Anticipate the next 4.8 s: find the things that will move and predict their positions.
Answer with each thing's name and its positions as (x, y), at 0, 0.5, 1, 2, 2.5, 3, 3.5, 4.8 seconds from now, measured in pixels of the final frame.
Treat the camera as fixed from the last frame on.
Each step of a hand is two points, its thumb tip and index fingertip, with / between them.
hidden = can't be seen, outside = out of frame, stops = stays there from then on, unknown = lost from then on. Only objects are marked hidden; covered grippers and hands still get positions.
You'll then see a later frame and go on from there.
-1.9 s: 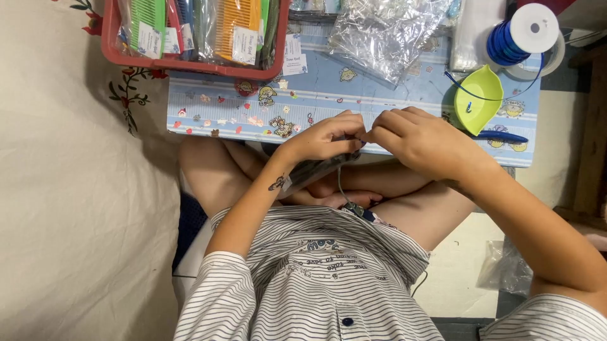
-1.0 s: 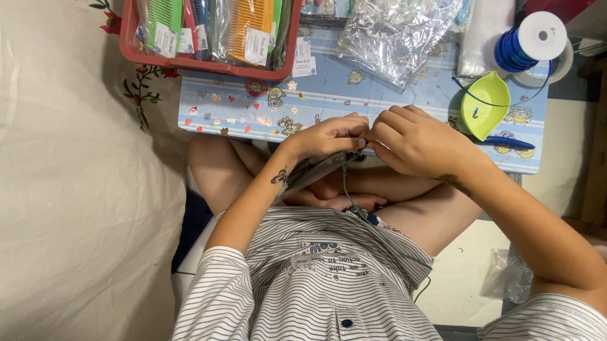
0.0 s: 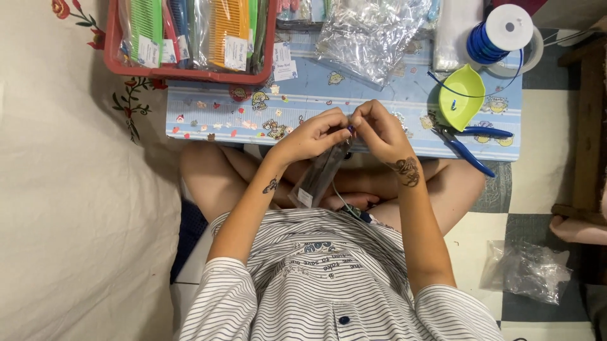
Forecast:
black comb in clear sleeve: (321, 172) (318, 167) (327, 171) (321, 171) (318, 177) (313, 188) (316, 185) outside
left hand: (349, 135)/(347, 138) (348, 134)/(344, 128) (348, 135)/(343, 131) (346, 137)/(351, 136) (343, 137)/(350, 133) (303, 177)/(311, 162) (308, 177)/(315, 159) (179, 3)/outside
right hand: (358, 119)/(355, 122) (354, 133)/(356, 130) (357, 130)/(357, 129) (357, 135)/(357, 103) (357, 133)/(348, 127) (351, 138)/(344, 132) (351, 132)/(349, 127) (360, 129)/(356, 120)

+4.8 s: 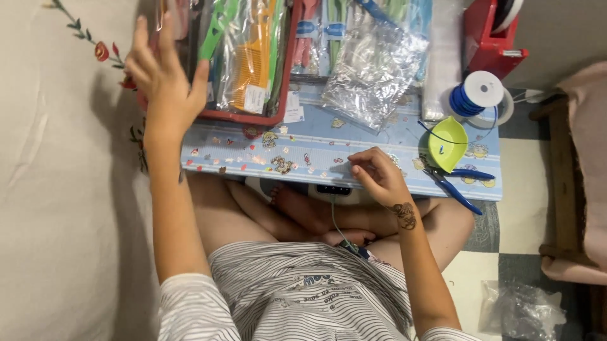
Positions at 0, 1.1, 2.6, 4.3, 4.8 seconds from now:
black comb in clear sleeve: (182, 47) (176, 75) stops
blue comb: (377, 13) (377, 13) (377, 13) hidden (421, 71)
left hand: (201, 63)/(170, 18) (225, 207)/(205, 189) (314, 161)/(307, 159) (313, 155)/(309, 156) (315, 153)/(310, 152)
right hand: (355, 169)/(352, 161) (451, 108)/(455, 77) (394, 125)/(398, 113) unknown

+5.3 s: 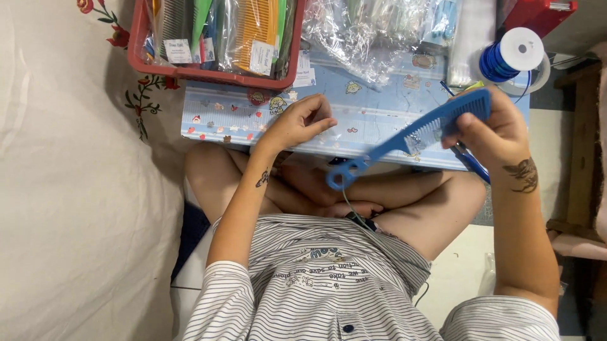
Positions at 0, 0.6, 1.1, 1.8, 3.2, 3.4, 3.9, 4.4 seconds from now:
blue comb: (417, 134) (453, 52) (434, 57) (399, 55) (373, 74) (371, 82) (319, 155) (316, 157)
right hand: (465, 119)/(461, 102) (502, 87)/(519, 35) (469, 94)/(458, 82) (382, 94)/(372, 78) (361, 103)/(354, 94) (370, 95)/(357, 91) (347, 107)/(341, 94) (349, 104)/(343, 104)

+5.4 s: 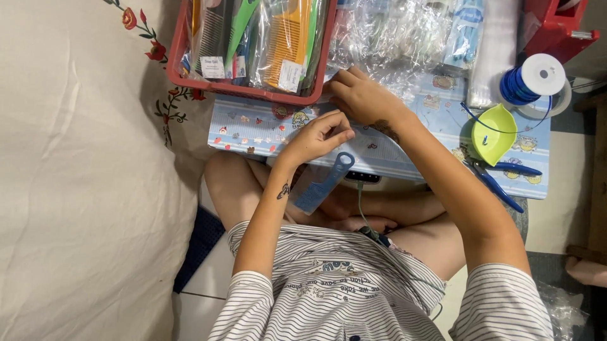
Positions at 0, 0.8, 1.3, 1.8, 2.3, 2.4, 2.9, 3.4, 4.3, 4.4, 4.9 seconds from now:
left hand: (351, 135)/(344, 136) (349, 135)/(344, 135) (349, 133)/(344, 135) (351, 134)/(345, 136) (352, 134)/(345, 139) (351, 135)/(344, 137) (350, 136)/(345, 136) (350, 135)/(344, 138) (350, 137)/(344, 141) (349, 137)/(344, 141) (328, 131)/(326, 134)
right hand: (336, 101)/(329, 88) (333, 100)/(328, 77) (334, 96)/(328, 79) (334, 101)/(332, 90) (343, 100)/(343, 95) (344, 106)/(340, 87) (337, 107)/(327, 75) (332, 107)/(330, 85) (337, 104)/(323, 96) (343, 107)/(327, 98) (368, 126)/(362, 118)

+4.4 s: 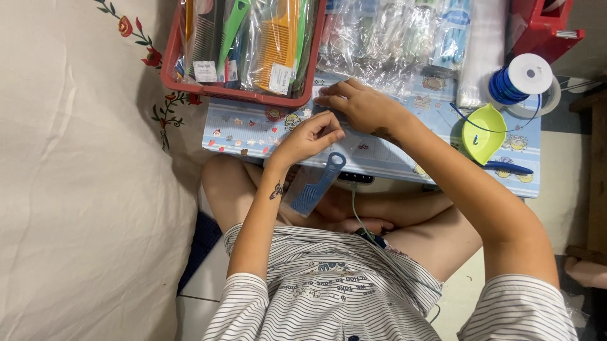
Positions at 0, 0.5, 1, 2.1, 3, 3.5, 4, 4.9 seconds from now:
blue comb: (319, 185) (314, 187) (310, 188) (337, 187) (346, 179) (336, 178) (329, 183) (324, 188)
clear plastic sleeve: (314, 183) (308, 185) (303, 187) (331, 182) (342, 176) (333, 175) (327, 181) (325, 186)
small white paper label: hidden (353, 117) (366, 131) hidden (382, 127) (382, 134) (398, 126) (364, 147)
left hand: (342, 137)/(337, 141) (321, 132)/(319, 135) (323, 129)/(320, 134) (351, 129)/(350, 133) (357, 151)/(357, 140) (354, 153)/(348, 144) (357, 162)/(353, 146) (357, 169)/(358, 140)
right hand: (336, 108)/(320, 100) (360, 126)/(354, 118) (368, 153)/(366, 125) (362, 156)/(358, 154) (380, 143)/(380, 116) (392, 135)/(391, 116) (413, 128)/(408, 128) (377, 147)/(372, 140)

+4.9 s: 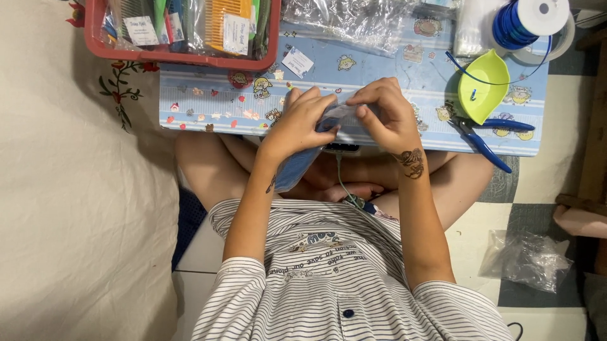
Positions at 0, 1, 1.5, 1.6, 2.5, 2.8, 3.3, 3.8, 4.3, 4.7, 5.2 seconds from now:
blue comb: (302, 159) (341, 119) (345, 151) (333, 143) (317, 147) (317, 150) (316, 156) (320, 151) (321, 148) (322, 146) (333, 156)
clear plastic sleeve: (303, 156) (340, 111) (338, 144) (327, 138) (318, 143) (318, 148) (317, 153) (320, 149) (322, 146) (323, 144) (333, 151)
small white paper label: (340, 111) (337, 158) (335, 183) (321, 172) (304, 172) (305, 174) (305, 180) (309, 175) (311, 174) (311, 170) (323, 186)
left hand: (337, 135)/(338, 102) (313, 83)/(324, 92) (320, 107)/(325, 107) (331, 115)/(322, 111) (337, 109)/(340, 107) (340, 114)/(342, 115) (341, 113)/(345, 113) (341, 116)/(347, 115) (345, 116)/(351, 110) (334, 108)/(335, 108) (343, 114)/(342, 115)
right hand: (354, 110)/(349, 102) (382, 90)/(399, 86) (357, 83)/(361, 76) (348, 77)/(348, 72) (354, 116)/(355, 114) (351, 118)/(353, 116) (347, 122)/(351, 116) (350, 119)/(355, 117) (352, 118)/(357, 117) stops

